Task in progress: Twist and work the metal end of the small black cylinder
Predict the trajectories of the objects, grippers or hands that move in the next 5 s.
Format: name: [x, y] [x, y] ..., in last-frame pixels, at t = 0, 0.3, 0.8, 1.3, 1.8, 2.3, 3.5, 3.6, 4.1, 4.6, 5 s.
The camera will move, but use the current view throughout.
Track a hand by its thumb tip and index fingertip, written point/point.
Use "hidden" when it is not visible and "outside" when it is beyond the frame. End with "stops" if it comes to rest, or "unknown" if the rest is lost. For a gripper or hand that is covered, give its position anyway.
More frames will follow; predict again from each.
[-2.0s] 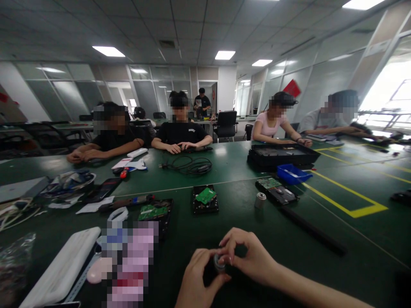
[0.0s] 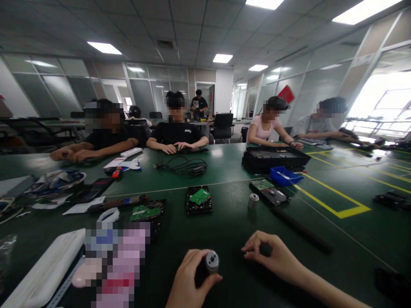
left hand: [216, 274]/[216, 254] [216, 274]/[217, 256] [206, 275]/[210, 262] [201, 277]/[207, 253] [206, 250]/[208, 247] [178, 278]/[179, 266] [213, 255]/[212, 236] [204, 251]/[202, 248] [181, 276]/[172, 262] [201, 258]/[200, 253] [209, 256]/[204, 252]
right hand: [246, 254]/[256, 258] [213, 257]/[223, 261] [213, 287]/[211, 245] [213, 277]/[206, 256] stops

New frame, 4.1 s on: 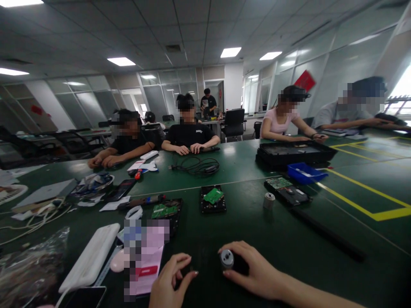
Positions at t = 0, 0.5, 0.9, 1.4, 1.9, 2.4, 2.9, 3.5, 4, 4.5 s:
left hand: [199, 271]/[191, 258] [217, 256]/[216, 251] [224, 255]/[219, 250] [230, 272]/[225, 243] [231, 270]/[232, 252] [233, 271]/[230, 254] [231, 271]/[230, 254] [230, 273]/[231, 255] [232, 270]/[230, 254] unknown
right hand: [229, 277]/[221, 254] [229, 276]/[221, 253] [230, 278]/[222, 254] [238, 257]/[224, 246] [226, 260]/[230, 259] [266, 261]/[275, 265] [242, 251]/[259, 260] [227, 258]/[239, 252] unknown

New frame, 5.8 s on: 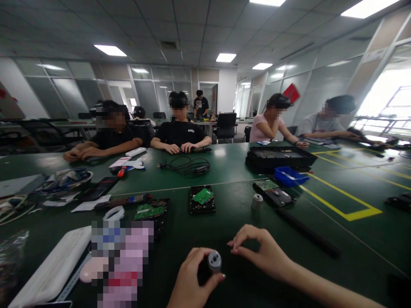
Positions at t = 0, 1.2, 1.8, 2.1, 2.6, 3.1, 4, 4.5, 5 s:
right hand: [234, 253]/[234, 252] [228, 251]/[238, 252] [244, 261]/[257, 269] [214, 260]/[229, 265] [211, 261]/[229, 267] [211, 262]/[230, 270] [216, 257]/[224, 259] [257, 264]/[267, 273] [221, 258]/[234, 269]

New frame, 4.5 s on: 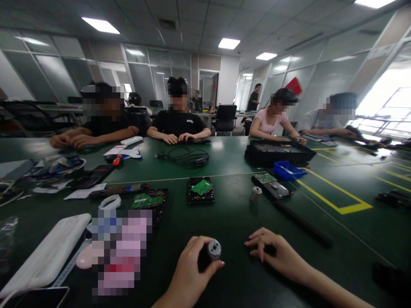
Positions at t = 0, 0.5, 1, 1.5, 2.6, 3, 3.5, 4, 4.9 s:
left hand: [219, 262]/[217, 248] [219, 263]/[217, 249] [219, 262]/[217, 249] [218, 261]/[217, 248] [216, 262]/[217, 247] [215, 266]/[216, 250] [205, 268]/[207, 238] [214, 251]/[219, 247] [191, 256]/[195, 252]
right hand: [255, 254]/[264, 262] [222, 248]/[234, 258] [214, 254]/[224, 251] [218, 246]/[223, 250] [221, 247]/[229, 260] [216, 247]/[224, 263] [216, 268]/[212, 241] [215, 263]/[213, 252] [216, 265]/[212, 251]

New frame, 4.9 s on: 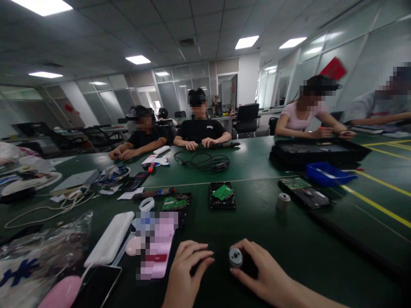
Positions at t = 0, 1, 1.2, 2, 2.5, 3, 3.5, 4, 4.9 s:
left hand: [213, 258]/[216, 254] [236, 261]/[238, 238] [238, 259]/[239, 246] [198, 270]/[201, 256] [234, 253]/[235, 249] [232, 260]/[228, 236] [200, 250]/[189, 258] [211, 253]/[208, 249] [233, 259]/[230, 237]

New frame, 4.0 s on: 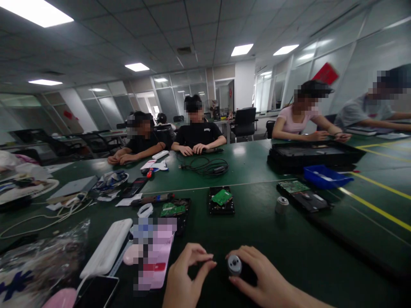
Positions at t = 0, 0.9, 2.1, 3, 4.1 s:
left hand: [210, 261]/[207, 257] [232, 266]/[229, 244] [195, 275]/[195, 256] [232, 260]/[231, 267] [234, 261]/[228, 247]

